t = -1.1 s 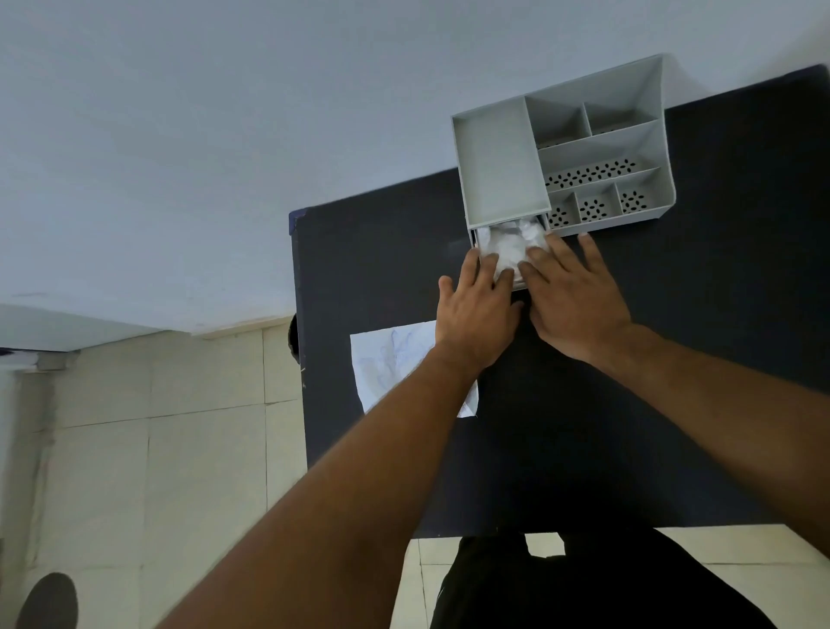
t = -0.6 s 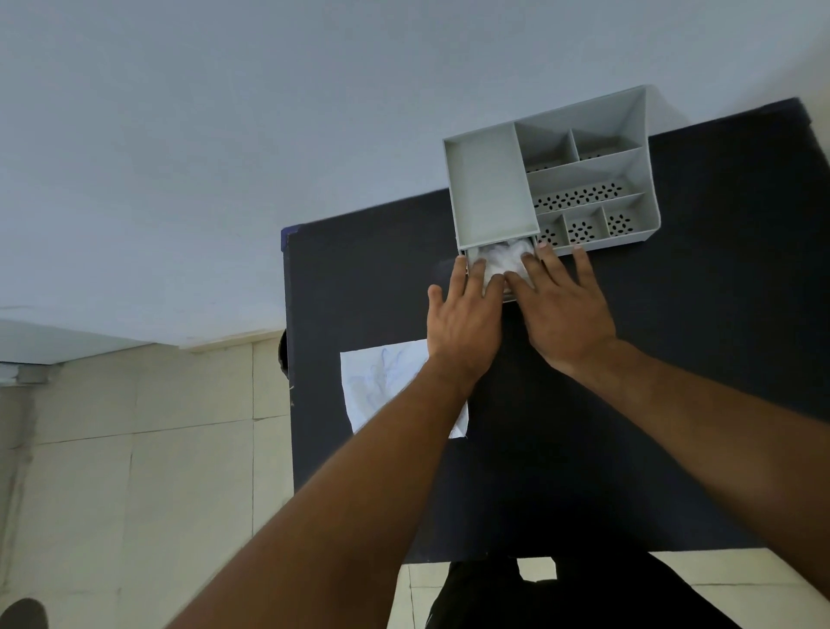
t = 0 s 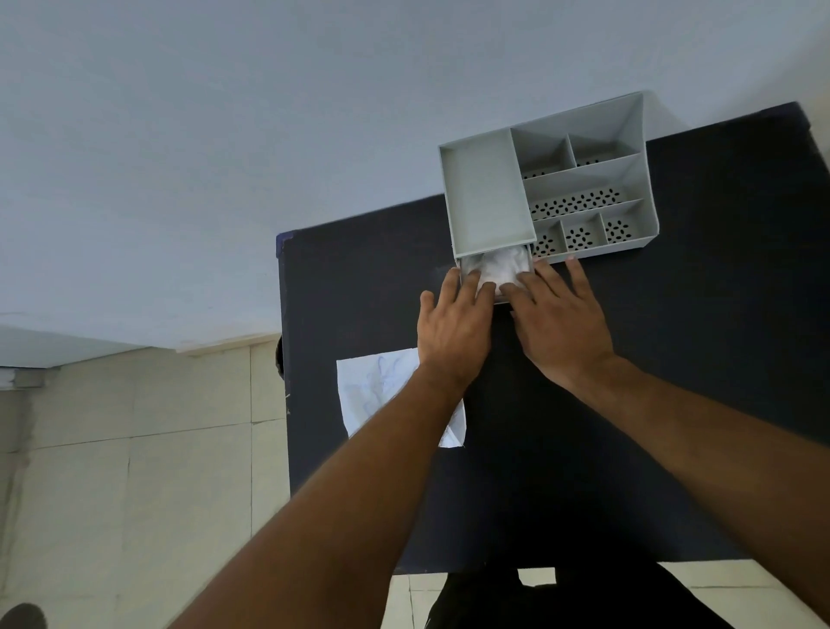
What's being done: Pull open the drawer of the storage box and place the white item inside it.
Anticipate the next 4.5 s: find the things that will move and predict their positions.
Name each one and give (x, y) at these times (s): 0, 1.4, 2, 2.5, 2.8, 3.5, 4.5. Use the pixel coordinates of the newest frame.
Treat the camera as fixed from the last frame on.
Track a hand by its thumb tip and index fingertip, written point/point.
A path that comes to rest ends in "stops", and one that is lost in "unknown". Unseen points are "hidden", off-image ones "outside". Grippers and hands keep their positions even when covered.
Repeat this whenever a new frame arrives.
small grey storage box drawer: (498, 278) (501, 276) (506, 263) (502, 279) (503, 279) (505, 271) (493, 260)
left hand: (478, 316)/(478, 293) (501, 314)/(497, 267) (514, 299)/(514, 256) (488, 303)/(506, 250) (487, 300)/(501, 250) (477, 289)/(489, 256) (461, 272)/(466, 220)
right hand: (521, 317)/(514, 284) (516, 328)/(515, 281) (512, 330)/(515, 282) (523, 330)/(519, 279) (521, 329)/(520, 282) (538, 291)/(522, 260) (519, 260)/(513, 222)

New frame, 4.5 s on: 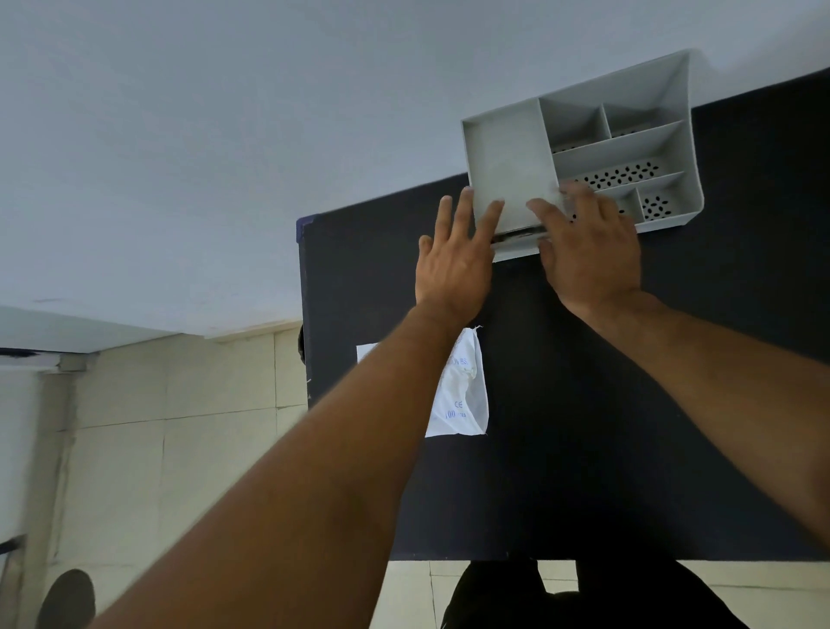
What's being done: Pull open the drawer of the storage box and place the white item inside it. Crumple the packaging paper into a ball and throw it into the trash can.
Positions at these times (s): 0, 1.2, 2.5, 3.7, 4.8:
white packaging paper: (458, 386) (398, 402) (286, 562) outside (193, 357)
left hand: (484, 254)/(490, 199) (409, 422)/(376, 381) (314, 477)/(330, 453) (87, 602)/(96, 602) (202, 370)/(203, 348)
right hand: (546, 240)/(541, 199) (406, 423)/(392, 369) (350, 481)/(331, 450) outside/(83, 594) (237, 365)/(233, 359)

